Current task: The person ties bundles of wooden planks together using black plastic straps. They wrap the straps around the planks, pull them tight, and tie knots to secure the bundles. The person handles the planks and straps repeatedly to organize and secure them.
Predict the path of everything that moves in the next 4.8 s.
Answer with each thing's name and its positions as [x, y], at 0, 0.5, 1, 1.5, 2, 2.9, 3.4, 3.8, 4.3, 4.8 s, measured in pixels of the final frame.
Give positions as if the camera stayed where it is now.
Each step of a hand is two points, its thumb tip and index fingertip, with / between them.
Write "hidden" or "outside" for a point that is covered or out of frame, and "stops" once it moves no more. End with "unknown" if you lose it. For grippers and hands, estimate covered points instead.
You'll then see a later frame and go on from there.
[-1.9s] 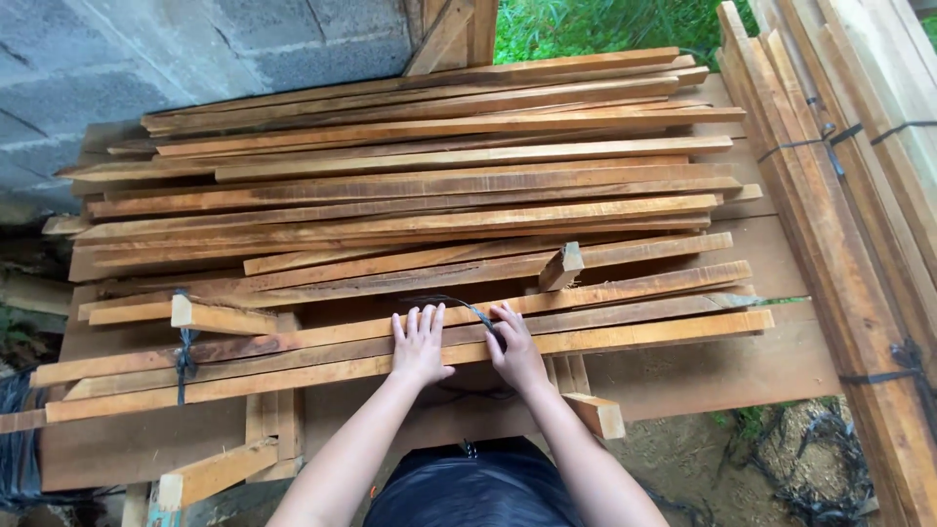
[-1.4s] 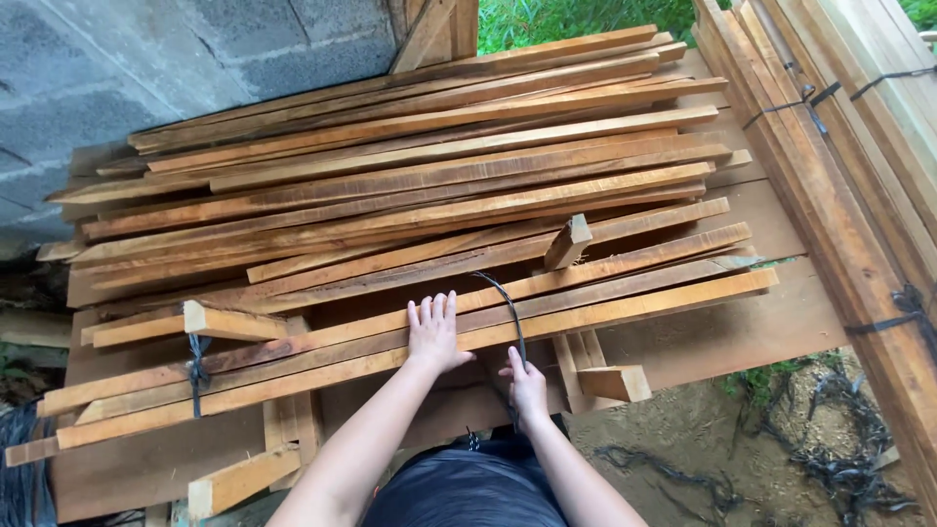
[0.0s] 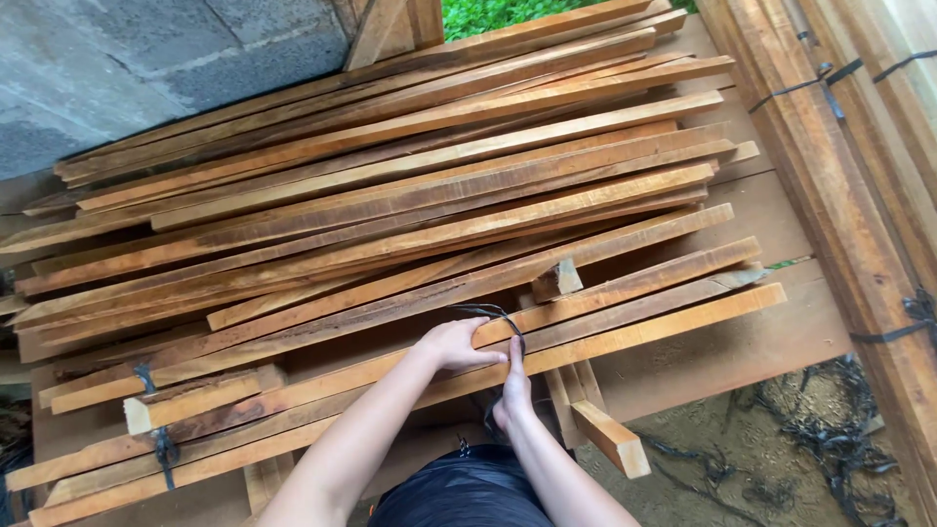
black plastic strap: [520, 337] [529, 337] [527, 336] [528, 347] [535, 351] [508, 381] [485, 449] [511, 437] [517, 411] [504, 400]
left hand: [504, 358]/[488, 318] [508, 317]/[486, 332] [509, 318]/[485, 338] [491, 400]/[473, 329] [460, 391]/[460, 323] [460, 395]/[461, 328] [460, 397]/[460, 329] [491, 378]/[465, 327] [485, 312]/[464, 325] [500, 311]/[485, 319]
right hand: [516, 340]/[507, 363] [532, 341]/[508, 347] [526, 336]/[506, 351] [512, 341]/[520, 369] [521, 354]/[524, 365] [514, 392]/[514, 383] [525, 395]/[525, 393] [515, 383]/[518, 374] [531, 359]/[516, 354] [527, 363]/[512, 359]

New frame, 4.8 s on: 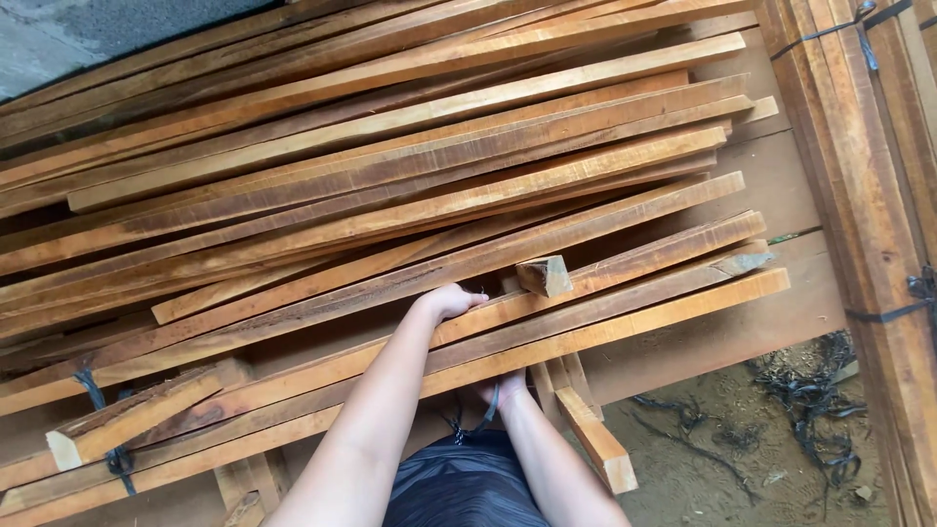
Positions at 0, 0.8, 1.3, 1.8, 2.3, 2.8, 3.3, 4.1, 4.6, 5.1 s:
black plastic strap: [493, 400] [466, 269] [479, 370] [472, 334] [455, 269] [446, 282] [460, 280] [465, 321] [455, 308] [458, 308]
left hand: [489, 306]/[472, 311] [466, 286]/[469, 306] [463, 286]/[474, 306] [461, 296]/[475, 313] [462, 267]/[474, 283] [477, 307]/[472, 323] [474, 286]/[476, 296] [467, 301]/[457, 324] [464, 316]/[466, 312] [467, 320]/[465, 319]
right hand: [518, 357]/[502, 352] [494, 400]/[485, 408] [488, 375]/[469, 387] [456, 248]/[450, 248] [465, 319]/[463, 310] [468, 319]/[470, 322] [466, 311]/[460, 326] [472, 312]/[465, 318] [464, 325]/[482, 320] [479, 336]/[472, 334]

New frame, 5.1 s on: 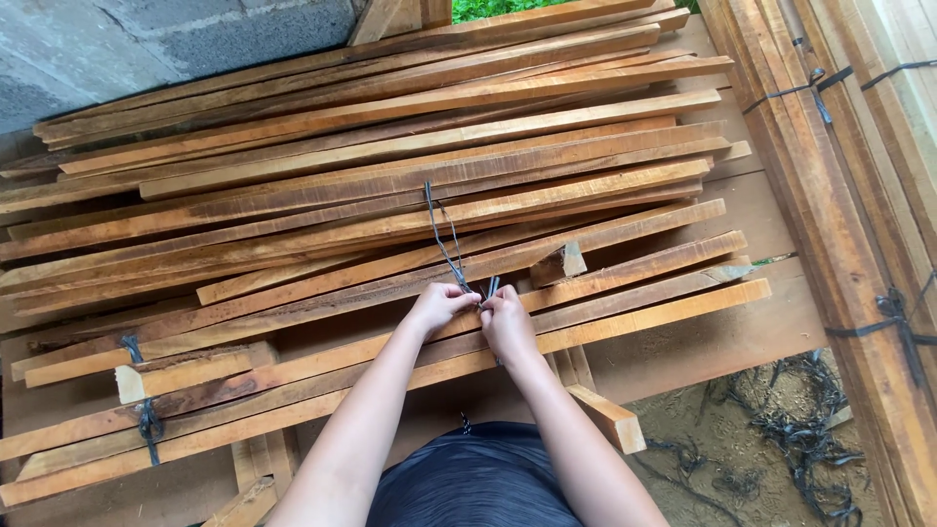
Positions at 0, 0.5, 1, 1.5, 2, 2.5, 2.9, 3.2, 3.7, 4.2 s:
left hand: [478, 300]/[476, 301] [479, 294]/[476, 300] [476, 276]/[475, 287] [490, 291]/[483, 303] [484, 284]/[486, 291] [470, 284]/[479, 298] [474, 283]/[483, 297] [478, 282]/[485, 295] [490, 286]/[491, 298] [489, 303]/[488, 305]
right hand: [489, 313]/[483, 312] [484, 316]/[475, 311] [480, 297]/[476, 307] [481, 320]/[484, 329] [477, 313]/[484, 319] [480, 323]/[483, 335] stops

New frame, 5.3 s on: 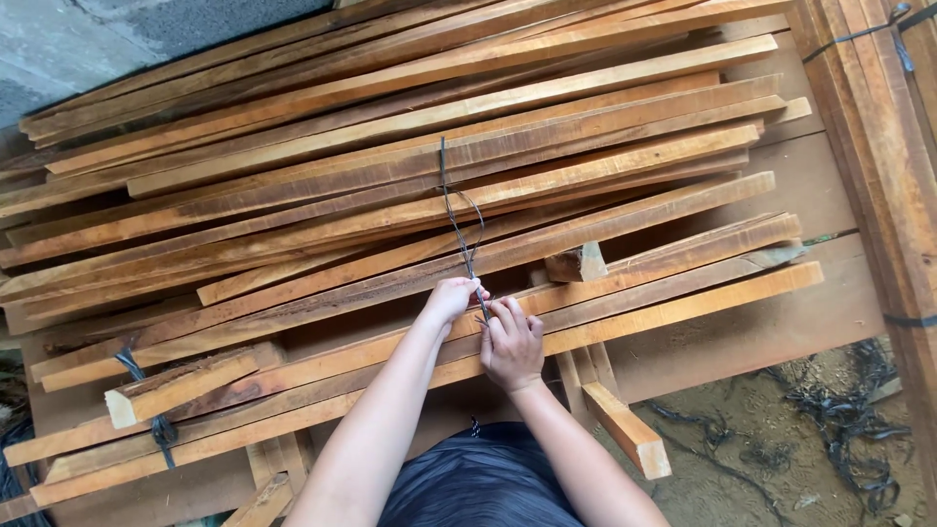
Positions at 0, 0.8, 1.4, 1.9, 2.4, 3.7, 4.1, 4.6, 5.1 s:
right hand: [479, 319]/[489, 329] [481, 332]/[491, 344] [481, 337]/[488, 346] [482, 285]/[496, 276] [481, 293]/[477, 290] [482, 284]/[493, 271] [492, 289]/[487, 288] [495, 297]/[491, 302] [493, 302]/[491, 298]

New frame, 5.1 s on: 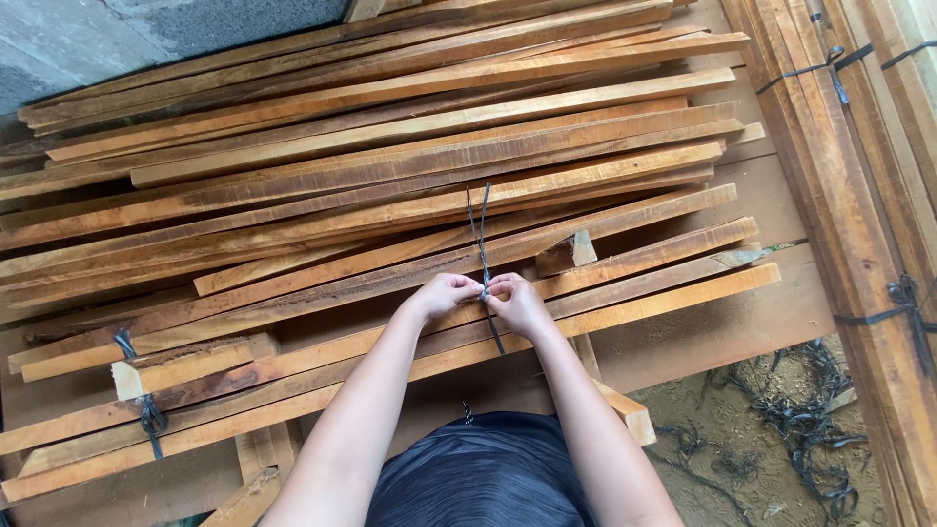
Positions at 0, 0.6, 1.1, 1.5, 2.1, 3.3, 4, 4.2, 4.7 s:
black plastic strap: [486, 293] [484, 289] [488, 300] [489, 303] [487, 301] [486, 304] [493, 294] [496, 291] [498, 312]
left hand: [481, 290]/[483, 290] [479, 291]/[478, 288] [473, 286]/[469, 287] [489, 286]/[484, 291] [479, 277]/[480, 282] [472, 271]/[473, 277] [438, 386]/[435, 317] [437, 385]/[435, 316] [484, 316]/[464, 308]
right hand: [488, 302]/[485, 299] [491, 294]/[479, 290] [497, 320]/[497, 317] [487, 322]/[498, 322] [486, 318]/[487, 326] [485, 343]/[493, 324] [479, 382]/[466, 310] [459, 377]/[463, 306] [517, 349]/[524, 355]

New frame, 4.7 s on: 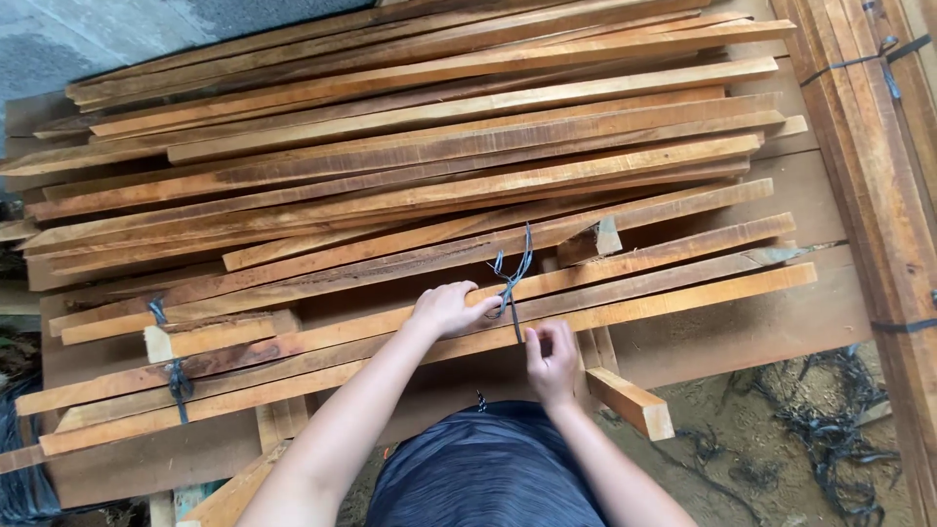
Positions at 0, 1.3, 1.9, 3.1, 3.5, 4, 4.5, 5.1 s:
black plastic strap: [508, 294] [495, 286] [492, 276] [500, 271] [502, 270] [507, 267] [506, 273] [508, 265]
left hand: [493, 297]/[475, 290] [508, 310]/[496, 290] [521, 294]/[488, 287] [539, 286]/[497, 285] [540, 288]/[503, 286] [543, 285]/[506, 281] [537, 291]/[506, 283] [544, 284]/[508, 282]
right hand: [525, 330]/[532, 337] [504, 312]/[522, 317] [493, 302]/[489, 334] [495, 306]/[502, 311] [501, 307]/[511, 308] [504, 305]/[518, 303] [482, 310]/[488, 321] [506, 304]/[511, 306]

